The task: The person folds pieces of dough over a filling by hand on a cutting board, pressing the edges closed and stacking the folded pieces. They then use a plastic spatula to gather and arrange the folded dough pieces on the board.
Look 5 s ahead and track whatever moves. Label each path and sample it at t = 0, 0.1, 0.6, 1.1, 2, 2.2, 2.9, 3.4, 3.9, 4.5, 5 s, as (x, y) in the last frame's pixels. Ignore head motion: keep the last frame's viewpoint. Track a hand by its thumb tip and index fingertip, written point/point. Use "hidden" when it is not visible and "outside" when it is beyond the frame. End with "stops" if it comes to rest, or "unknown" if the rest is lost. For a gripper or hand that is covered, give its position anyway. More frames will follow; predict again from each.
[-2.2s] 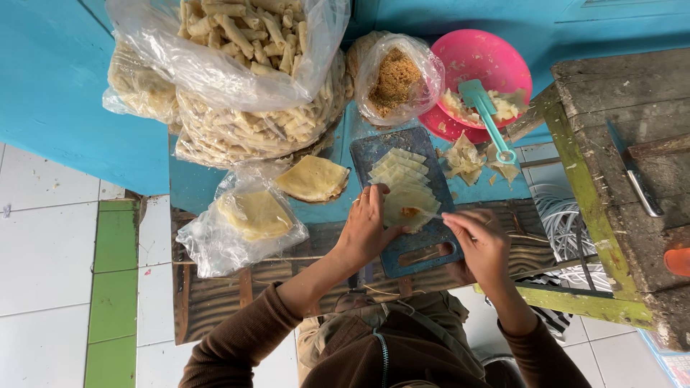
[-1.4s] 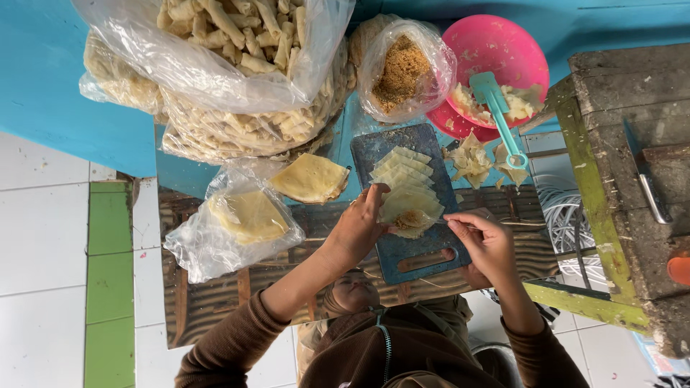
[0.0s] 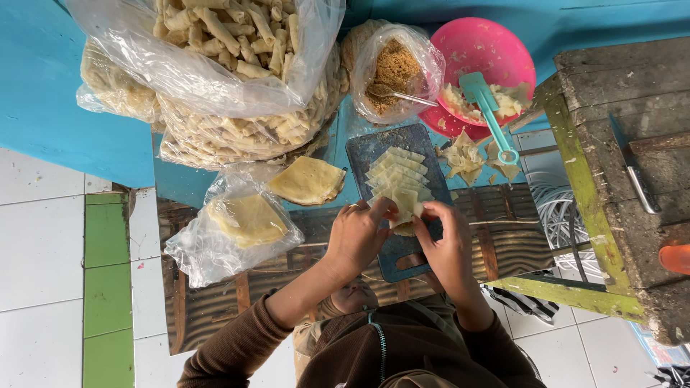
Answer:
thin dough wrapper: (403, 210) (402, 210) (395, 215) (394, 214) (395, 210) (394, 210) (391, 210) (392, 207) (392, 214) (387, 197) (418, 170)
left hand: (390, 231)/(390, 209) (388, 231)/(389, 209) (385, 229)/(387, 216) (382, 237)/(389, 215) (387, 217)/(383, 215) (394, 227)/(385, 216) (393, 212)/(381, 212) (388, 211)/(387, 205) (385, 209)/(381, 207) (383, 206)/(368, 187) (380, 201)/(367, 193)
right hand: (416, 220)/(426, 204) (411, 222)/(421, 204) (403, 233)/(403, 220) (405, 236)/(400, 221) (404, 230)/(400, 220) (401, 217)/(404, 205) (402, 215)/(405, 209) (401, 214)/(404, 206) (402, 212)/(403, 208) (410, 205)/(396, 190) (435, 165)/(429, 158)

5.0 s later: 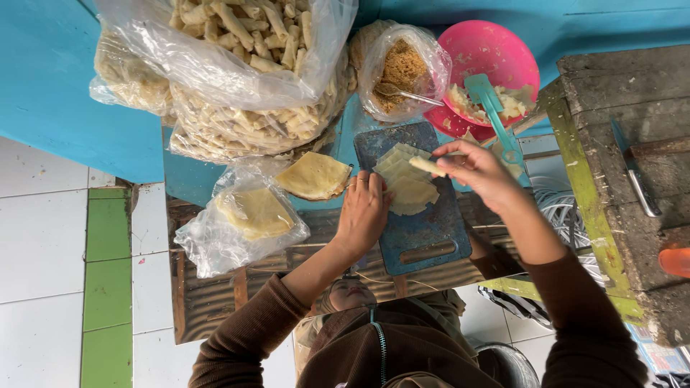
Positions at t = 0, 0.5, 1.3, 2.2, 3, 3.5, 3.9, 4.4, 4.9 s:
small clear plastic spoon: (408, 95) (408, 95) (408, 88) (429, 140) (429, 199) (436, 173) (413, 96) stops
left hand: (392, 193)/(380, 186) (395, 194)/(387, 185) (394, 194)/(389, 190) (401, 202)/(388, 179) (415, 210)/(393, 179) (406, 209)/(394, 178) (407, 214)/(401, 182) (399, 215)/(407, 205) (392, 214)/(406, 206)

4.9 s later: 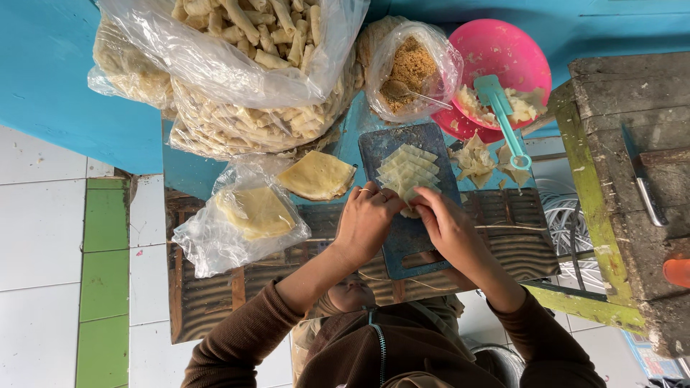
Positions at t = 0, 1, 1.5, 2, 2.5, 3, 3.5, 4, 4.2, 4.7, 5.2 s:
small clear plastic spoon: (416, 96) (416, 96) (416, 96) (416, 96) (416, 96) (416, 96) (411, 91) (408, 93) (414, 91) (438, 153) (423, 189)
thin dough wrapper: (410, 200) (407, 195) (406, 194) (406, 186) (406, 174) outside hidden hidden hidden hidden hidden
left hand: (387, 214)/(401, 206) (402, 194)/(397, 190) (398, 194)/(396, 193) (401, 186)/(395, 183) (400, 188)/(388, 175) (401, 184)/(395, 178) (404, 185)/(397, 179) (402, 185)/(398, 172) (402, 185)/(397, 171) (414, 200)/(395, 166) (395, 198)/(387, 169)
right hand: (418, 210)/(419, 189) (417, 195)/(418, 189) (415, 197)/(417, 189) (416, 188)/(418, 179) (423, 178)/(415, 166) (439, 10)/(453, 3) (421, 94)/(426, 84) (413, 93)/(413, 88) (419, 91)/(419, 84) (459, 163)/(455, 155) (449, 203)/(446, 194)

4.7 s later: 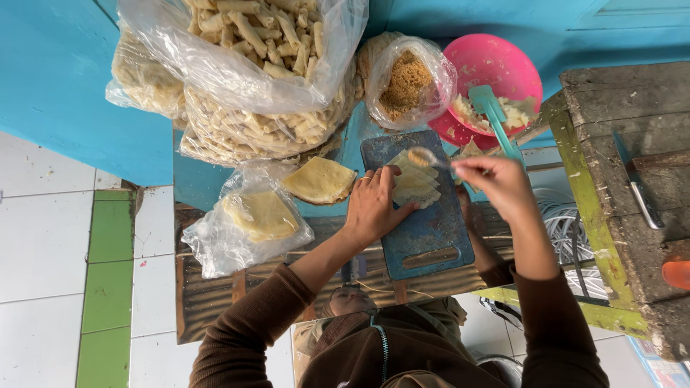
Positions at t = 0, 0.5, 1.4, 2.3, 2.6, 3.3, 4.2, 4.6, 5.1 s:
small clear plastic spoon: (438, 161) (424, 195) (412, 104) stops
thin dough wrapper: (417, 195) (414, 194) (416, 194) (407, 188) (408, 184) (405, 187) (409, 185) (409, 182) (408, 174)
left hand: (416, 206)/(397, 174) (397, 205)/(389, 177) (394, 208)/(399, 187) (407, 195)/(398, 186) (399, 191)/(396, 182) (401, 190)/(396, 185) (400, 176)/(390, 174) (399, 176)/(392, 176) (397, 183)/(385, 170)
right hand: (459, 170)/(455, 162) (450, 209)/(447, 200) (432, 198)/(446, 188) (412, 188)/(416, 180) (412, 191)/(419, 186) (415, 187)/(419, 186) (414, 185)/(420, 181) (417, 183)/(417, 178) (427, 171)/(425, 163)

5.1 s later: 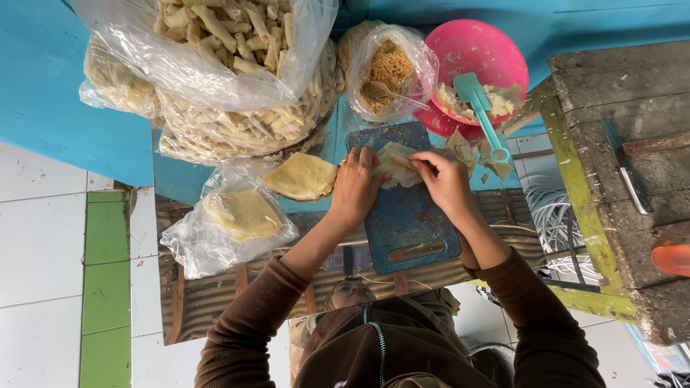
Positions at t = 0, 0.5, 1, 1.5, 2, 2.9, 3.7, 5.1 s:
small clear plastic spoon: (395, 95) (395, 95) (393, 96) (393, 97) (408, 102) (420, 96) (398, 94) (398, 94)
thin dough wrapper: hidden (401, 175) (401, 175) (401, 175) (401, 175) (401, 175) (400, 178) (417, 203)
left hand: (387, 175)/(374, 162) (384, 170)/(378, 165) (385, 171)/(378, 161) (382, 171)/(377, 159) (386, 174)/(375, 154) (374, 176)/(370, 156) (382, 179)/(375, 163) (413, 239)/(429, 224)
right hand: (417, 162)/(414, 155) outside (402, 104)/(406, 95) (402, 97)/(403, 89) (427, 110)/(427, 99) (435, 105)/(436, 95) (511, 178)/(514, 171) (423, 175)/(425, 165)

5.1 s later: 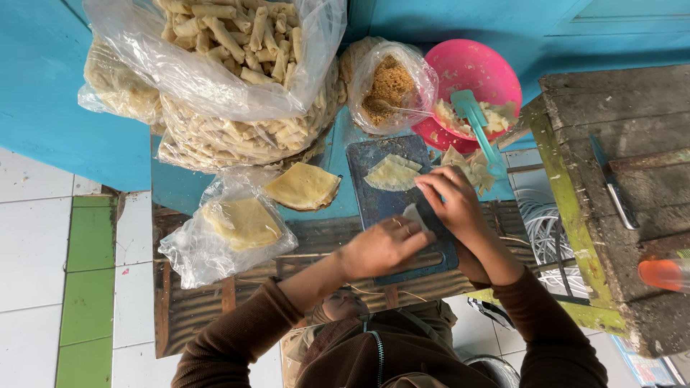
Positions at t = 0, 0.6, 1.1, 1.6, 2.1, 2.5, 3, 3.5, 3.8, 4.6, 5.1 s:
small clear plastic spoon: (399, 109) (399, 109) (399, 109) (399, 109) (399, 109) (399, 109) (398, 108) (396, 109) (394, 111) (419, 170) (414, 174)
thin dough wrapper: (414, 216) (401, 224) (390, 229) (394, 183) (394, 183) (390, 180) (396, 179) stops
thin dough wrapper: (390, 179) (382, 167) (400, 215) stops
left hand: (409, 251)/(425, 236) (388, 230)/(390, 215) (385, 225)/(382, 218) (389, 192)/(377, 175) (389, 191)/(380, 173) (378, 178)/(374, 162) (375, 172)/(363, 160) (378, 172)/(367, 164) (374, 174)/(365, 157) stops
right hand: (419, 188)/(421, 179) (389, 166)/(393, 156) (432, 210)/(431, 196) (411, 190)/(404, 168) (406, 184)/(403, 156) (399, 176)/(402, 148) (427, 123)/(431, 112) (413, 115)/(416, 106) (413, 113)/(413, 107) (445, 176)/(445, 168) (455, 183)/(449, 175)

